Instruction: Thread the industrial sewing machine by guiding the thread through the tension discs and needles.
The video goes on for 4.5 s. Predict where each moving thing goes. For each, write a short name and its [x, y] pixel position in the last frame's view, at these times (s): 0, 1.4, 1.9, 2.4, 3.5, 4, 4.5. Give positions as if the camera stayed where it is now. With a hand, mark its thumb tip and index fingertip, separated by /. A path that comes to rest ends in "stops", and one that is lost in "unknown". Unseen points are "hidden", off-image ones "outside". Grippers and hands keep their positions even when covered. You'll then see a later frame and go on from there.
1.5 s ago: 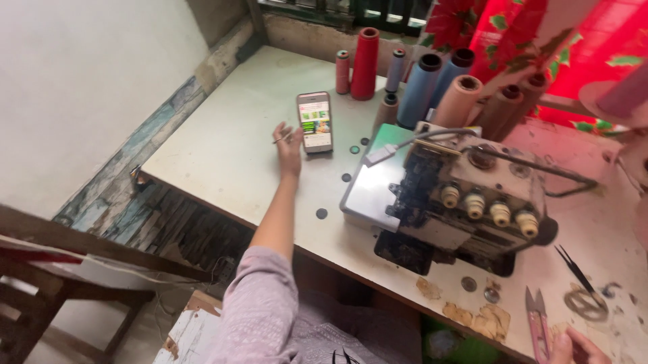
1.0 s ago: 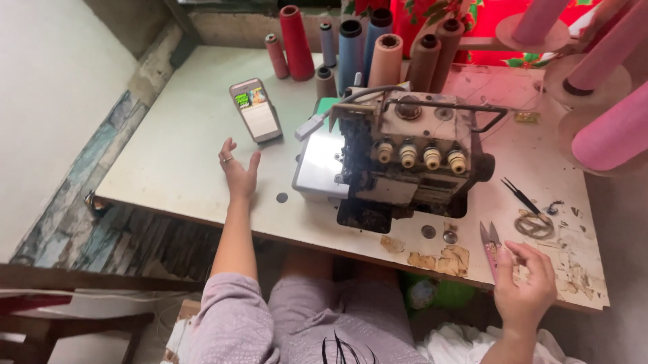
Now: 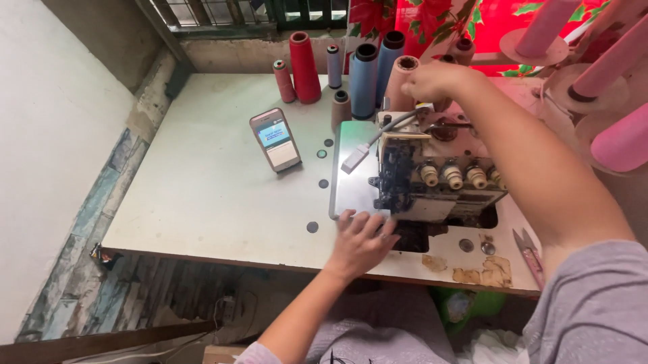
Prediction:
left hand: [396, 230]/[392, 221] [381, 266]/[380, 267] outside outside [293, 224]/[285, 213] unknown
right hand: [408, 86]/[421, 102] [404, 87]/[418, 84] unknown

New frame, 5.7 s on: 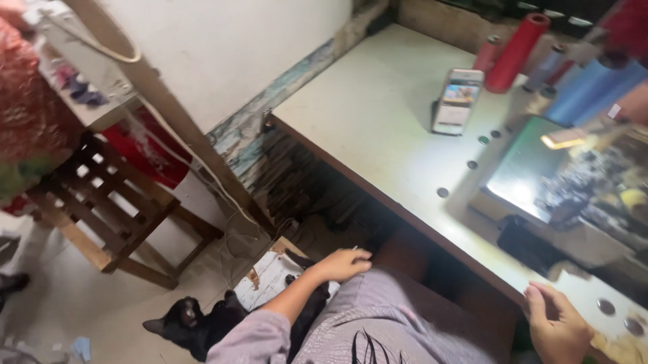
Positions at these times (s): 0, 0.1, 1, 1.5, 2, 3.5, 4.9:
left hand: [368, 264]/[371, 256] [388, 239]/[392, 235] [539, 173]/[543, 170] [538, 179]/[548, 172] [540, 177]/[549, 171] [555, 173]/[547, 181] [463, 120]/[473, 100]
right hand: [534, 288]/[535, 283] [539, 282]/[538, 278] outside/[643, 299] outside outside [636, 79]/[643, 91] outside

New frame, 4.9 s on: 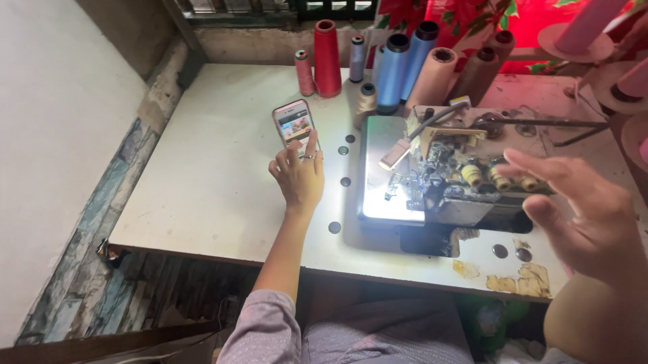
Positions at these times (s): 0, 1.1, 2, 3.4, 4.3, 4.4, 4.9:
pink thread snips: hidden [570, 253] [443, 196] [431, 197] [558, 263] [574, 268] [592, 270]
thin strand of sewing thread: hidden hidden [419, 176] [420, 178] [416, 237] [415, 246] [413, 283]
left hand: [319, 153]/[315, 134] [424, 174]/[420, 169] [422, 178]/[421, 175] [414, 180]/[418, 175] [424, 190]/[428, 198] [430, 215]/[430, 215] [374, 307]/[368, 310]
right hand: [528, 204]/[511, 155] [575, 255]/[574, 256] [432, 193]/[446, 191] [439, 216]/[434, 193] [546, 266]/[562, 252] [563, 270]/[581, 258] [419, 260]/[418, 250]

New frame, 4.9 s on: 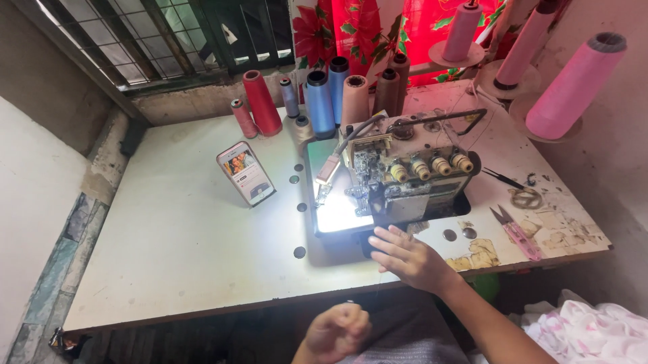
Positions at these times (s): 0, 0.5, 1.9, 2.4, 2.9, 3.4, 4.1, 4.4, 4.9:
pink thread snips: [517, 234] [517, 234] [517, 234] [509, 225] [465, 226] [342, 257] [413, 242] [420, 222] [370, 253]
thin strand of sewing thread: [378, 288] hidden hidden [264, 270] [332, 243] [336, 244] [356, 257] [351, 255] [343, 251]
left hand: [347, 322]/[344, 327] [350, 264]/[343, 287] unknown
right hand: [377, 265]/[373, 256] [378, 333]/[370, 339] [388, 172]/[409, 146] [492, 221]/[512, 214] [464, 231]/[464, 225] [336, 262]/[343, 257] [392, 238]/[390, 247] [405, 228]/[404, 215] [366, 257]/[376, 254]

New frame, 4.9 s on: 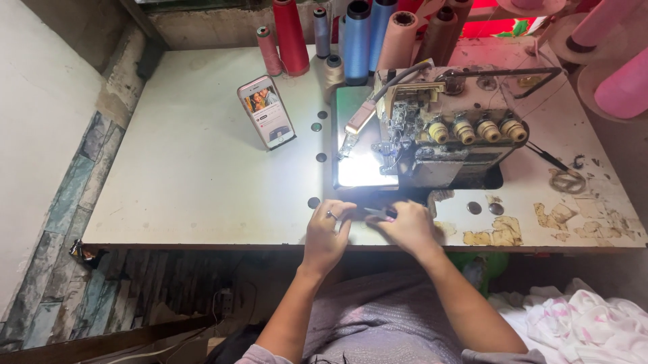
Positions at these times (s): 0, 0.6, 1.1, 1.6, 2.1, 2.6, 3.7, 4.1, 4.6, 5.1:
pink thread snips: [386, 214] hidden hidden [511, 200] [505, 194] hidden [517, 198] stops
left hand: [349, 217]/[355, 206] [347, 210]/[348, 203] [383, 160]/[379, 155] [379, 156]/[378, 156] [370, 134]/[370, 134] [367, 156]/[360, 164] [379, 155]/[372, 163] [381, 161]/[371, 170] stops
right hand: [380, 217]/[391, 216] [409, 217]/[409, 216] [449, 208]/[435, 199] [492, 202]/[509, 188] [483, 196]/[493, 181] [485, 161]/[498, 144] [539, 140]/[551, 116] [530, 141]/[529, 96] [506, 148]/[502, 126] [488, 134]/[472, 112]

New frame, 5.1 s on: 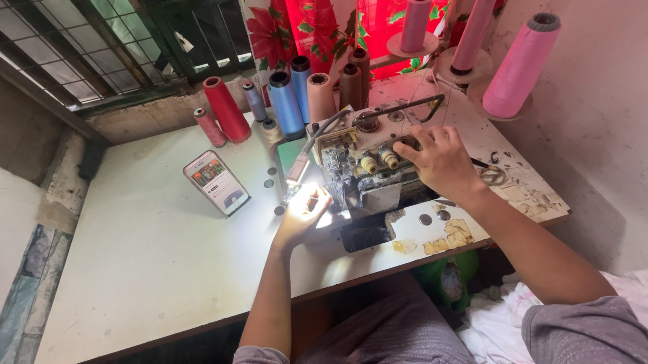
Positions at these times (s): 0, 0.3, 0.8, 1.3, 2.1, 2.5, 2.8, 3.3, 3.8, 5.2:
pink thread snips: [457, 201] [457, 201] [457, 201] [457, 201] [457, 201] [457, 201] [457, 201] [457, 201] [457, 201] [389, 225]
thin strand of sewing thread: hidden hidden [290, 207] [224, 278] [207, 268] [237, 237] [188, 292] [216, 255] [204, 266] [222, 257]
left hand: [331, 199]/[326, 210] [330, 199]/[326, 210] [258, 211]/[263, 216] [155, 323]/[152, 337] [279, 235]/[270, 226] [195, 262]/[200, 268] outside [287, 234]/[272, 234] [96, 328]/[105, 342] [259, 246]/[260, 261]
right hand: [414, 154]/[395, 140] [414, 152]/[397, 144] [423, 149]/[400, 146] [431, 150]/[401, 146] [424, 151]/[404, 144] [422, 150]/[402, 144] [419, 150]/[398, 144] [424, 150]/[404, 145] [422, 150]/[402, 145] [387, 230]/[386, 221]

